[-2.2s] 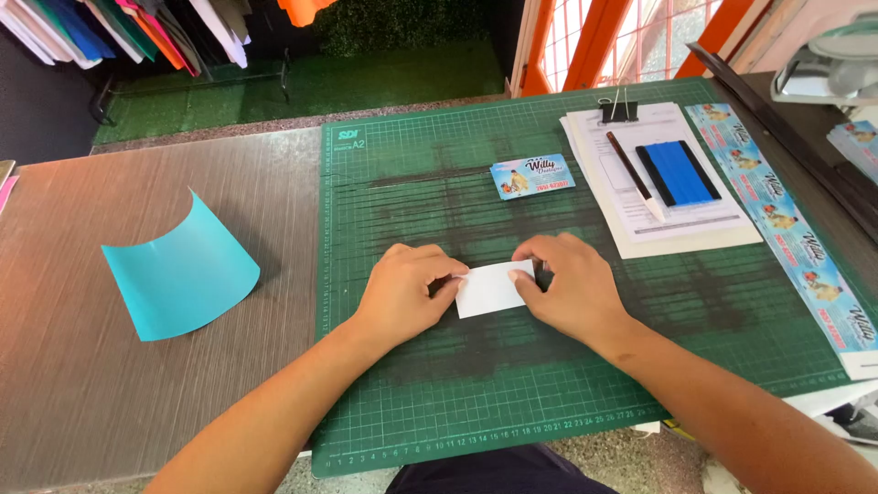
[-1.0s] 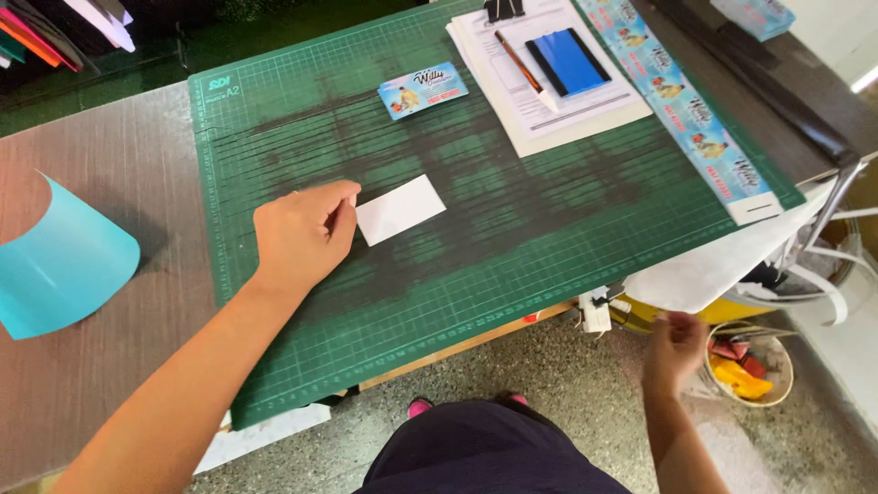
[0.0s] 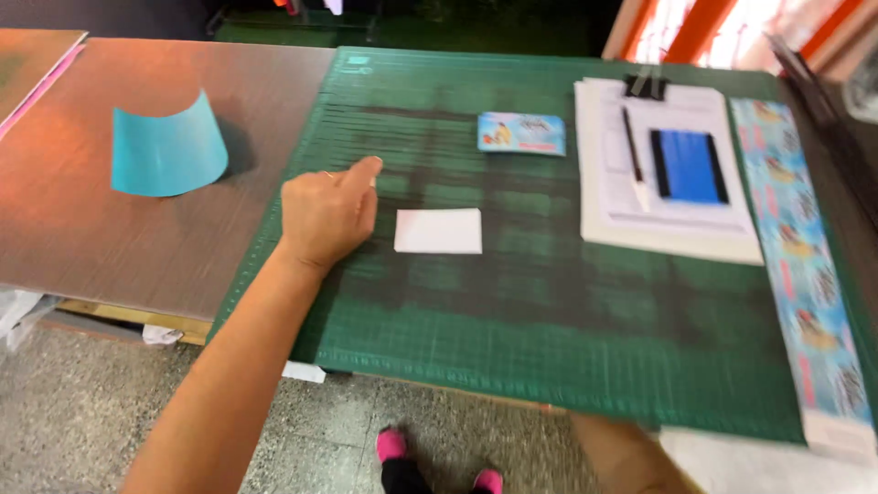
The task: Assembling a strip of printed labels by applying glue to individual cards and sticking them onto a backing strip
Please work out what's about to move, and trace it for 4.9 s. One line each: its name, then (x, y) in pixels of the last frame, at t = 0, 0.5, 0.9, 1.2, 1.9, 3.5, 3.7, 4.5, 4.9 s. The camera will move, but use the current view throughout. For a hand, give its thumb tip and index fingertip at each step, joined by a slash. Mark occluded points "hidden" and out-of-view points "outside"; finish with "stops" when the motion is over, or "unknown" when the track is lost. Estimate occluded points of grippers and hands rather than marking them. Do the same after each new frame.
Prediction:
glue stick: hidden hidden hidden (583, 434) (548, 179) stops
orange glue stick cap: hidden hidden hidden (622, 438) (555, 157) stops
red and black utility knife: hidden hidden hidden hidden hidden (643, 491) outside (617, 358) (634, 303)
left hand: (368, 188)/(377, 175) (355, 182)/(371, 166) (351, 184)/(363, 173) (354, 180)/(367, 171) (359, 186)/(368, 176) (355, 183)/(372, 178) (349, 172)/(367, 170) stops

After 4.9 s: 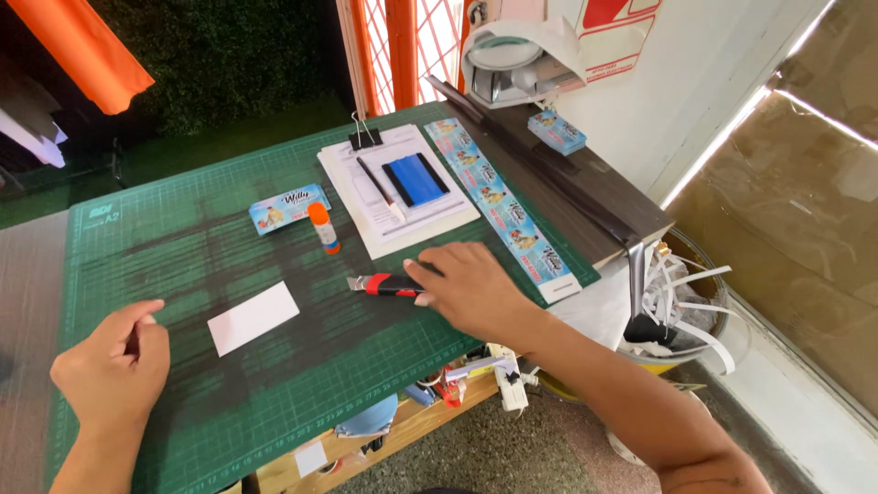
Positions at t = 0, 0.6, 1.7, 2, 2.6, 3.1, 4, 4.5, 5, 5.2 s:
short black magnetic strip: hidden hidden (312, 264) (187, 271) (222, 323) (239, 318) (176, 271) (176, 277) (217, 206) (491, 149)
small stack of black magnetic pieces: hidden hidden (328, 267) (208, 277) (187, 271) (187, 271) (187, 271) (180, 279) (224, 208) (494, 151)
left hand: (134, 325)/(154, 309) (130, 328)/(151, 313) (154, 321)/(169, 305) (125, 326)/(128, 303) (215, 349)/(209, 315) (226, 345)/(230, 335) (166, 323)/(137, 304) (160, 322)/(142, 304) (154, 319)/(151, 306) (154, 319)/(159, 309)
right hand: (440, 287)/(419, 265) (557, 172)/(566, 159) (346, 257)/(336, 234) (203, 264)/(193, 247) (273, 303)/(264, 316) (306, 282)/(275, 302) (201, 267)/(194, 247) (202, 288)/(196, 265) (268, 211)/(236, 190) (493, 170)/(487, 137)

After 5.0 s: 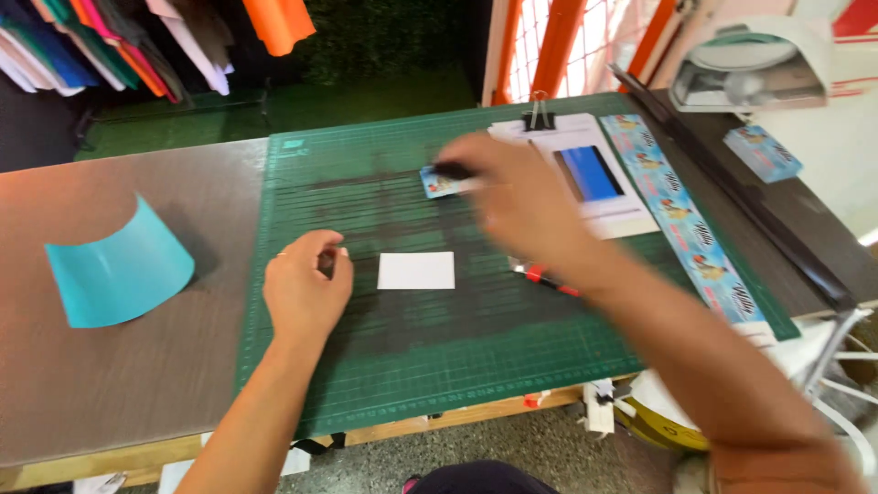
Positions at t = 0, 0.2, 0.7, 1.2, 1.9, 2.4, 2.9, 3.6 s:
short black magnetic strip: (454, 169) (728, 163) (726, 211) (823, 236) (844, 254) stops
small stack of black magnetic pieces: (456, 172) (729, 165) (727, 214) (824, 239) (846, 258) stops
long black magnetic strip: (768, 224) (768, 224) (768, 224) (768, 224) (768, 224) (768, 224) outside outside
left hand: (338, 255)/(339, 243) (340, 256)/(343, 248) (331, 263)/(336, 256) (323, 260)/(329, 251) (318, 261)/(325, 253) (309, 254)/(315, 243) (304, 251)/(305, 241) (295, 252)/(300, 242)
right hand: (479, 181)/(458, 154) (712, 186)/(714, 146) (720, 221)/(731, 201) (826, 240)/(831, 231) (787, 242)/(793, 235) (856, 382)/(838, 387) (816, 372)/(829, 369) (845, 401)/(858, 374)

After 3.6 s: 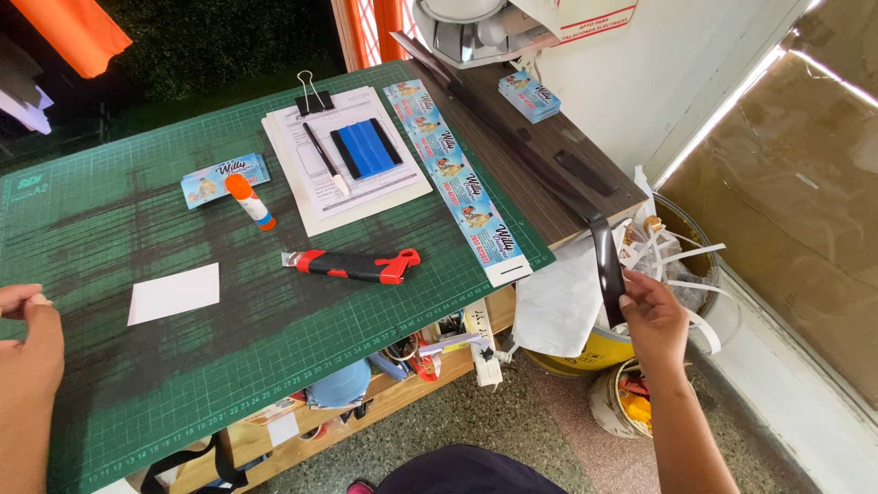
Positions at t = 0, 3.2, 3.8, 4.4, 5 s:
long black magnetic strip: (598, 224) (369, 456) hidden hidden hidden
left hand: (33, 302)/(37, 289) outside outside outside outside

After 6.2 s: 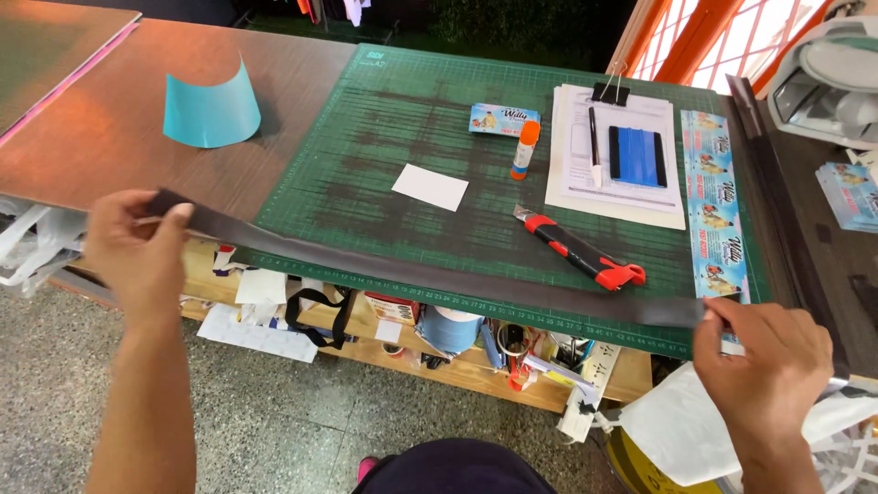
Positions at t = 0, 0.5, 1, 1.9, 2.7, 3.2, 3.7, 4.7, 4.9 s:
glue stick: (524, 152) (524, 152) (524, 152) (524, 152) (420, 257) (460, 232) (351, 201) (314, 219) (285, 200)
orange glue stick cap: (530, 132) (530, 132) (530, 132) (530, 132) (376, 233) (322, 158) stops
red and black utility knife: (579, 251) (579, 251) (576, 252) (397, 141) stops
long black magnetic strip: (439, 280) (445, 266) (430, 263) (498, 245) stops
left hand: (180, 207)/(149, 200) (204, 200)/(178, 183) (266, 282)/(268, 246) (349, 354)/(371, 270) (327, 266)/(351, 227) (341, 163)/(311, 158) (329, 207)/(349, 170) (239, 241)/(237, 211) (238, 237)/(238, 211)
right hand: (726, 314)/(712, 307) (680, 314)/(689, 297) (579, 277)/(595, 238) (404, 150)/(408, 126) (418, 247)/(429, 274) (450, 253)/(451, 231) (357, 225)/(373, 205) (302, 219)/(307, 207) (274, 202)/(278, 201)

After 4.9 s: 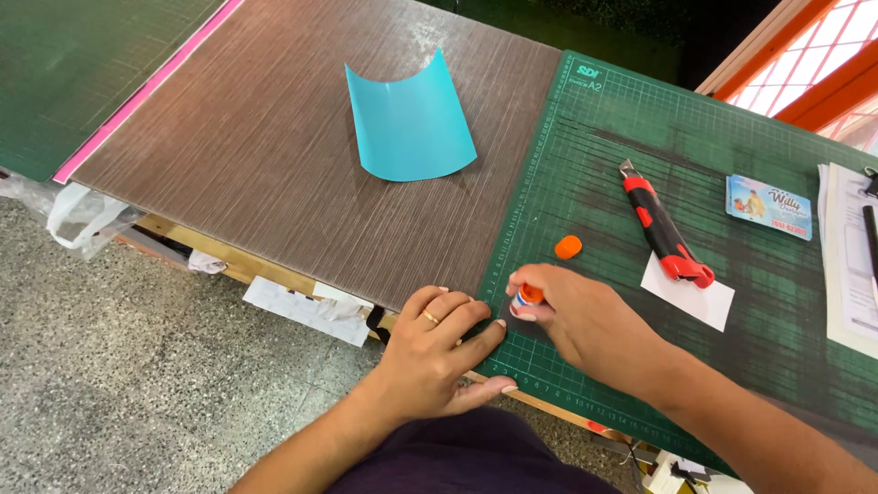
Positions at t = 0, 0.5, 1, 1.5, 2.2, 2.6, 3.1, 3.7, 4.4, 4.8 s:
glue stick: (525, 298) (519, 296) (517, 317) (536, 325) (544, 312) (596, 341) (610, 334) (569, 342) (611, 361) (580, 340)
left hand: (518, 382)/(501, 331) (517, 380)/(500, 326) (519, 393)/(489, 332) (520, 388)/(500, 327) (535, 400)/(520, 329) (542, 404)/(522, 330) stops
right hand: (525, 308)/(515, 295) (515, 303)/(508, 292) (509, 320)/(516, 326) (535, 331)/(525, 320) (549, 321)/(537, 319) (596, 344)/(584, 335) (619, 335)/(597, 326) (589, 355)/(565, 340) (630, 368)/(594, 351) (596, 351)/(577, 339)

